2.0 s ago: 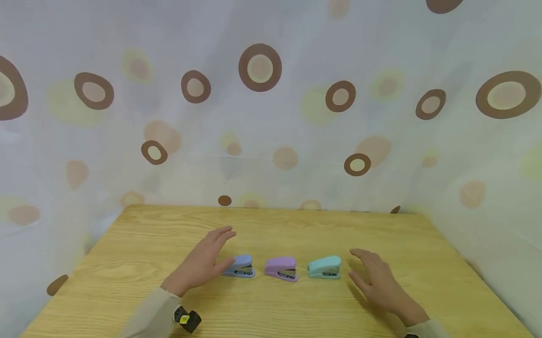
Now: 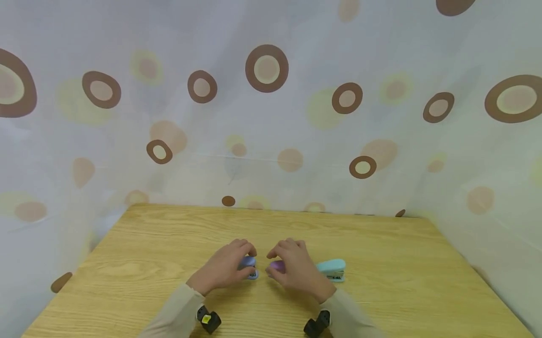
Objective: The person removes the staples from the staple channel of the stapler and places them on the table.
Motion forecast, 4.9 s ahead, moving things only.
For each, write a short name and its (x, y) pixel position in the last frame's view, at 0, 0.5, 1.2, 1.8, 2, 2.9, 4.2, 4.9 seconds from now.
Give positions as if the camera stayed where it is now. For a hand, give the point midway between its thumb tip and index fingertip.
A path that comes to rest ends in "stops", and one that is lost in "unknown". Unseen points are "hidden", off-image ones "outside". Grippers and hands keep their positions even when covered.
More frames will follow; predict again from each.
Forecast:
blue stapler: (247, 269) (246, 268) (246, 269) (245, 270) (239, 271) (237, 272) (228, 271) (227, 271)
left hand: (262, 259) (260, 259) (258, 261) (255, 261) (247, 255) (238, 254) (224, 258) (224, 258)
right hand: (274, 260) (265, 264) (262, 271) (261, 273) (260, 273) (260, 274) (253, 266) (253, 269)

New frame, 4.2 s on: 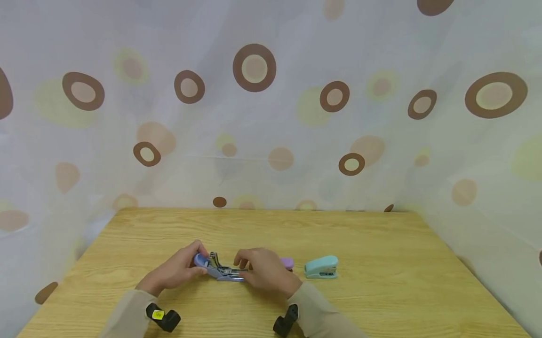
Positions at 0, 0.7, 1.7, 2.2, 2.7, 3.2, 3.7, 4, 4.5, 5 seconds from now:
blue stapler: (220, 272) (220, 271) (219, 272) (220, 272) (225, 273) (232, 273) (231, 274) stops
silver staple strip: hidden hidden hidden (245, 267) (245, 263) (259, 266) (277, 298) (291, 320) (285, 328) (286, 329)
right hand: (246, 265) (246, 269) (247, 268) (251, 264) (250, 259) (264, 263) (281, 295) (295, 314) (289, 323) (290, 317)

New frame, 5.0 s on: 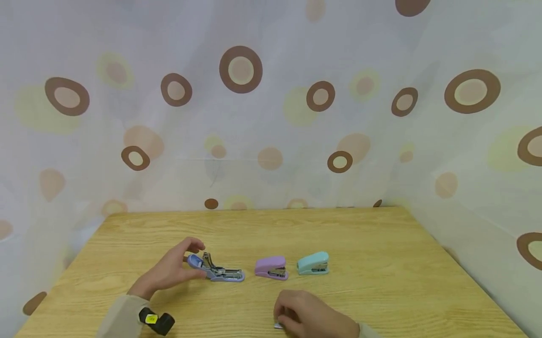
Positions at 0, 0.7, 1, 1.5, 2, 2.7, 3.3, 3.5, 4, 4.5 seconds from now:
left hand: (215, 255) (227, 244) (250, 254) (277, 259) (286, 259) (275, 254) (255, 255) (255, 256) (274, 262) (274, 269)
right hand: (282, 313) (299, 265) (299, 260) (290, 262) (287, 267) stops

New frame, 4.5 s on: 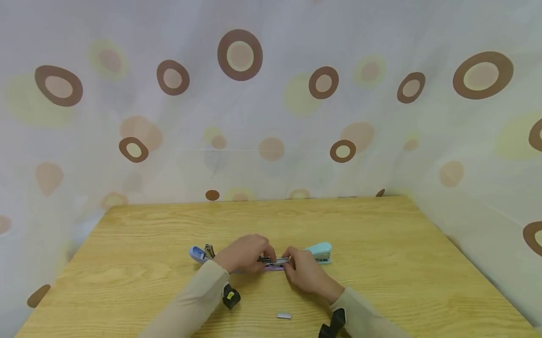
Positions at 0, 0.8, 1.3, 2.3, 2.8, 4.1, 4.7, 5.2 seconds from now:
silver staple strip: hidden hidden hidden hidden (274, 266) (278, 262) (294, 279) (290, 300)
right hand: (288, 258) (288, 257) (286, 258) (288, 262) (287, 263) (291, 259) (296, 280) (292, 298)

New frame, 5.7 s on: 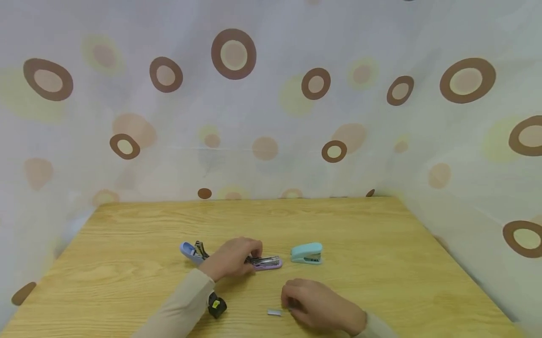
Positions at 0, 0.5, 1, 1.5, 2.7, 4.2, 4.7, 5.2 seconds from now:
purple stapler: (263, 263) (264, 264) (237, 256) stops
mint green stapler: (307, 253) (307, 253) (307, 253) (307, 253) (320, 254) (313, 258) (310, 259) (307, 259)
left hand: (264, 260) (265, 260) (270, 256) (294, 248) (323, 250) (312, 246) (314, 248) (301, 249)
right hand: (292, 302) (299, 288) (321, 256) (327, 243) (323, 253) stops

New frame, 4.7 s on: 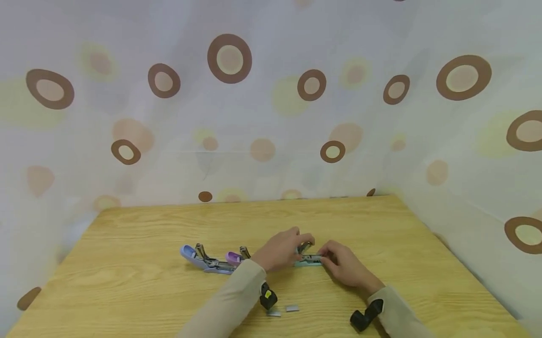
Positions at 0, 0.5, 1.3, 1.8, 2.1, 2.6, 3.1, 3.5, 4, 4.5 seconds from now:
silver staple strip: hidden hidden hidden hidden hidden (312, 256) (311, 255) (310, 255) (307, 267) (308, 300)
left hand: (313, 248) (300, 250) (301, 252) (301, 252) (301, 253) (301, 253) (301, 253) (301, 253) stops
right hand: (323, 253) (324, 254) (318, 254) (313, 259) (315, 258) (318, 253) (318, 251) (316, 249) (312, 264) (311, 289)

